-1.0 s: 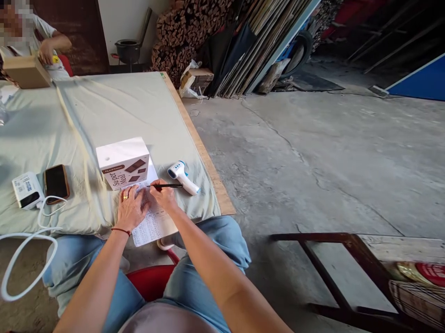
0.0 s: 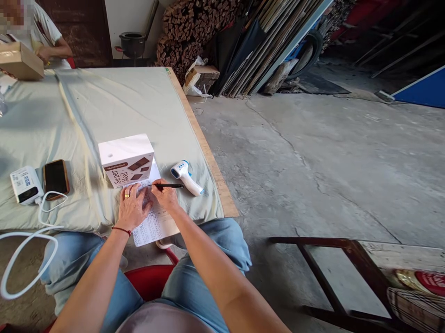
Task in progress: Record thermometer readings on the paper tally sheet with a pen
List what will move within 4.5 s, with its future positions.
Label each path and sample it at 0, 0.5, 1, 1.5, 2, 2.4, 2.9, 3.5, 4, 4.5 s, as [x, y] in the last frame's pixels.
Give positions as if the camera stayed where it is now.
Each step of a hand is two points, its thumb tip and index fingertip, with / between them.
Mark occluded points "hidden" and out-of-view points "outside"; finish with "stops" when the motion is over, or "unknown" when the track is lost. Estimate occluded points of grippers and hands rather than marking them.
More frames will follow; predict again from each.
white and blue infrared thermometer: [186, 178] [186, 178] [186, 178] [186, 178] [186, 178] [186, 178] [181, 177] [150, 182] [139, 173] [140, 171]
black pen: [168, 186] [168, 186] [168, 186] [168, 186] [169, 186] [186, 198] [194, 193] [172, 203] [160, 191] [162, 190]
white and brown Super Meal box: [127, 161] [127, 161] [127, 161] [127, 161] [127, 161] [127, 161] [126, 156] [124, 152] stops
left hand: [148, 201]/[147, 190] [148, 201]/[147, 189] [149, 201]/[147, 189] [149, 201]/[147, 189] [149, 201]/[147, 189] [127, 191]/[121, 188] unknown
right hand: [153, 186]/[152, 187] [154, 186]/[152, 187] [154, 186]/[153, 186] [154, 187]/[153, 187] [156, 186]/[154, 186] [176, 181]/[171, 178] [180, 184]/[184, 180] [151, 191]/[156, 189] [141, 181]/[147, 180] [142, 178]/[148, 179]

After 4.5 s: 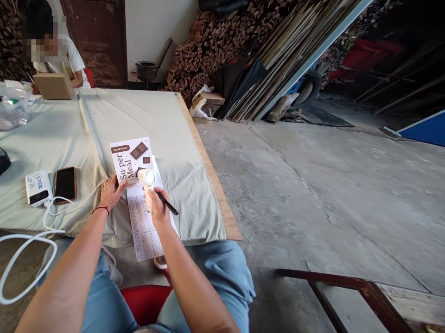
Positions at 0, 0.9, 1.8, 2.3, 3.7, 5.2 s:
white and blue infrared thermometer: [148, 183] [191, 193] [195, 200] [195, 200] [195, 200] [158, 191]
black pen: [168, 203] [198, 212] [175, 204] [173, 205] [174, 205] [182, 205]
white and brown Super Meal box: [132, 161] [140, 173] [142, 173] [142, 173] [142, 173] [134, 165]
left hand: [125, 181]/[123, 179] [130, 198]/[120, 182] [153, 216]/[152, 205] [152, 216]/[153, 205] [152, 216]/[154, 205] [122, 182]/[124, 181]
right hand: [149, 190]/[154, 191] [191, 199]/[195, 198] [160, 203]/[158, 203] [159, 204]/[157, 203] [161, 203]/[159, 203] [160, 197]/[165, 195]

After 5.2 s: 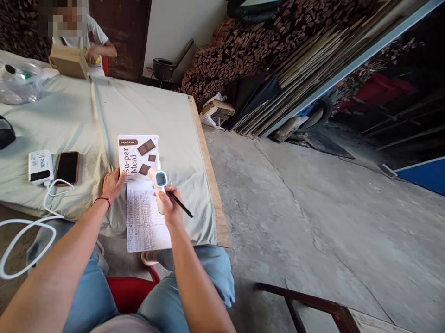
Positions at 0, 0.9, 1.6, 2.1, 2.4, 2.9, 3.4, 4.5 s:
white and blue infrared thermometer: [159, 186] [152, 182] [173, 184] [188, 194] [190, 200] stops
black pen: [180, 203] [170, 199] [188, 210] [192, 216] [176, 208] [171, 207] stops
white and brown Super Meal box: [138, 157] [138, 157] [140, 160] [145, 168] stops
left hand: [124, 172]/[125, 172] [125, 172]/[125, 171] [134, 182]/[126, 171] [127, 190]/[116, 181] [149, 212]/[152, 204] stops
right hand: [160, 192]/[165, 191] [153, 186]/[157, 189] [172, 194]/[180, 195] [185, 199]/[182, 193] [162, 201]/[160, 200] [159, 202]/[157, 203] stops

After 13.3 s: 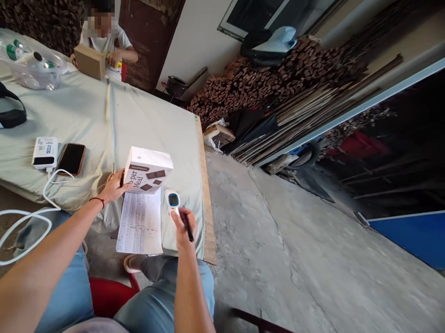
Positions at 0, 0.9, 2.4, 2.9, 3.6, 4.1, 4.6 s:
black pen: [188, 226] hidden [170, 212] stops
white and brown Super Meal box: [147, 170] [144, 162] [150, 170] stops
left hand: [130, 183]/[130, 171] [133, 180]/[125, 169] [140, 200]/[123, 172] stops

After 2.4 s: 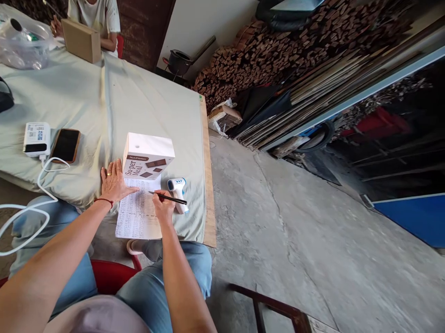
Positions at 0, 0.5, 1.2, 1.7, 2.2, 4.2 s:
left hand: [139, 187]/[120, 159] [138, 187]/[119, 160] [137, 187]/[119, 160] [137, 187]/[120, 161] [138, 187]/[120, 160] [125, 162]/[124, 159]

